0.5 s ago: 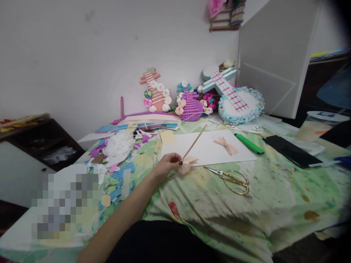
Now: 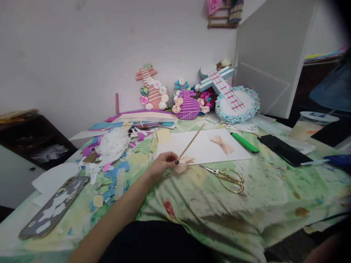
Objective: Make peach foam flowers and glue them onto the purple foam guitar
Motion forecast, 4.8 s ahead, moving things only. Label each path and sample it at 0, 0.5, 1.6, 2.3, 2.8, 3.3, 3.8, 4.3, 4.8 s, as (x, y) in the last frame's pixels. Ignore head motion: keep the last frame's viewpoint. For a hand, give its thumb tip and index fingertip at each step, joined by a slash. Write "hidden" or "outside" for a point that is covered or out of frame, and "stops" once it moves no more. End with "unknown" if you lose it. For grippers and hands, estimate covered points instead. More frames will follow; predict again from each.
thin wooden stick: (191, 142) (192, 140) (199, 146) (193, 152) (190, 142) (189, 151) (193, 148) (191, 155) (191, 153)
left hand: (181, 163)/(178, 162) (182, 163)/(179, 161) (177, 159)/(175, 157) (180, 160)/(180, 153) (178, 155)/(178, 157) (178, 153)/(177, 156) (178, 154)/(177, 157) (178, 159)/(179, 156) (181, 160)/(180, 158)

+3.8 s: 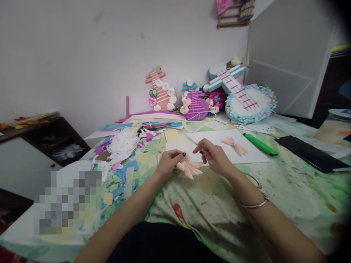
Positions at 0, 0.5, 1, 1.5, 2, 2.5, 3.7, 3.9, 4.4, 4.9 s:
left hand: (187, 155)/(186, 158) (188, 159)/(189, 157) (191, 161)/(190, 159) (187, 157)/(188, 159) (187, 156)/(187, 160) (186, 157)/(188, 157) (187, 157)/(189, 157) (188, 158)/(189, 157) stops
right hand: (204, 152)/(197, 152) (201, 157)/(193, 157) (201, 155)/(193, 156) (200, 156)/(193, 157) (199, 155)/(193, 157) (199, 155)/(194, 156) (197, 153)/(194, 155) (197, 155)/(194, 157) (194, 157)/(195, 160) (194, 156)/(197, 160)

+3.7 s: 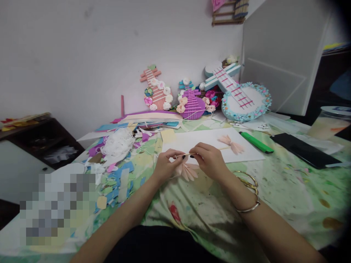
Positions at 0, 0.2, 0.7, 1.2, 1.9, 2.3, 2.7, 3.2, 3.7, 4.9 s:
left hand: (183, 157)/(185, 156) (184, 158)/(186, 157) (185, 159)/(188, 157) (186, 159)/(188, 157) (184, 159)/(188, 157) (184, 158)/(186, 156) (186, 159)/(186, 151) (185, 158)/(183, 148) stops

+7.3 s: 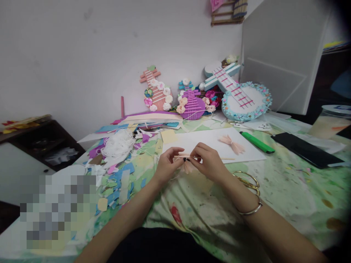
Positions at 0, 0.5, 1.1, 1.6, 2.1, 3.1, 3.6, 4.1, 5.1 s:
peach foam flower piece: (186, 165) (187, 165) (187, 165) (187, 165) (186, 165) (186, 165) (178, 154) (188, 160) (188, 163)
thin wooden stick: (205, 158) (205, 157) (205, 157) (205, 157) (205, 157) (205, 157) (211, 150) (209, 151) (206, 157)
left hand: (186, 159)/(184, 151) (186, 160)/(184, 151) (186, 160)/(184, 151) (186, 159)/(184, 151) (186, 160)/(184, 151) (186, 160)/(184, 151) (174, 149)/(171, 143) (185, 157)/(180, 146) (189, 162)/(185, 156)
right hand: (191, 157)/(193, 160) (191, 158)/(193, 160) (191, 157)/(194, 160) (191, 157)/(194, 161) (191, 157)/(194, 160) (191, 157)/(193, 160) (203, 147)/(202, 149) (195, 151)/(196, 153) (194, 156)/(194, 155)

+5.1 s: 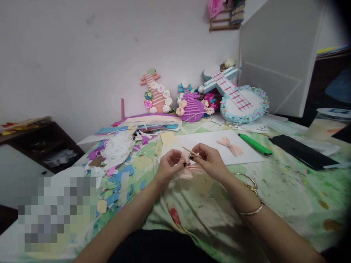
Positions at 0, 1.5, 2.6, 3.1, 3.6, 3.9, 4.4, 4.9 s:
left hand: (188, 164)/(184, 158) (184, 167)/(186, 164) (186, 166)/(186, 163) (186, 165)/(187, 163) (181, 168)/(185, 165) (185, 167)/(188, 164) (185, 165)/(187, 163) (188, 164)/(185, 163)
right hand: (193, 158)/(193, 157) (189, 162)/(191, 164) (191, 164)/(193, 161) (189, 164)/(189, 159) (190, 168)/(188, 160) (190, 168)/(186, 159) (190, 166)/(187, 158) (189, 164)/(188, 161)

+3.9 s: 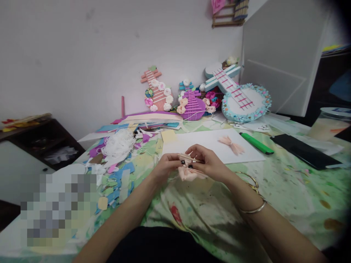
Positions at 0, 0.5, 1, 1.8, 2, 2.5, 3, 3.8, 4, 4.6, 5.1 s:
thin wooden stick: (203, 162) (203, 162) (204, 161) (202, 156) stops
left hand: (186, 165)/(189, 162) (186, 163)/(188, 161) (189, 162)/(186, 161) (188, 160)/(184, 157) (188, 160)/(184, 157) (189, 162)/(187, 157) (189, 162)/(188, 159) (186, 157)/(189, 157) (186, 158)/(189, 157) (186, 160)/(190, 158) (187, 160)/(191, 160)
right hand: (191, 166)/(187, 157) (192, 165)/(188, 156) (190, 162)/(189, 159) (193, 157)/(186, 156) (194, 156)/(186, 155) (194, 157)/(184, 155) (194, 157)/(184, 155) (192, 157)/(190, 157) (192, 158)/(192, 159) (192, 158)/(193, 161) (192, 159)/(194, 161)

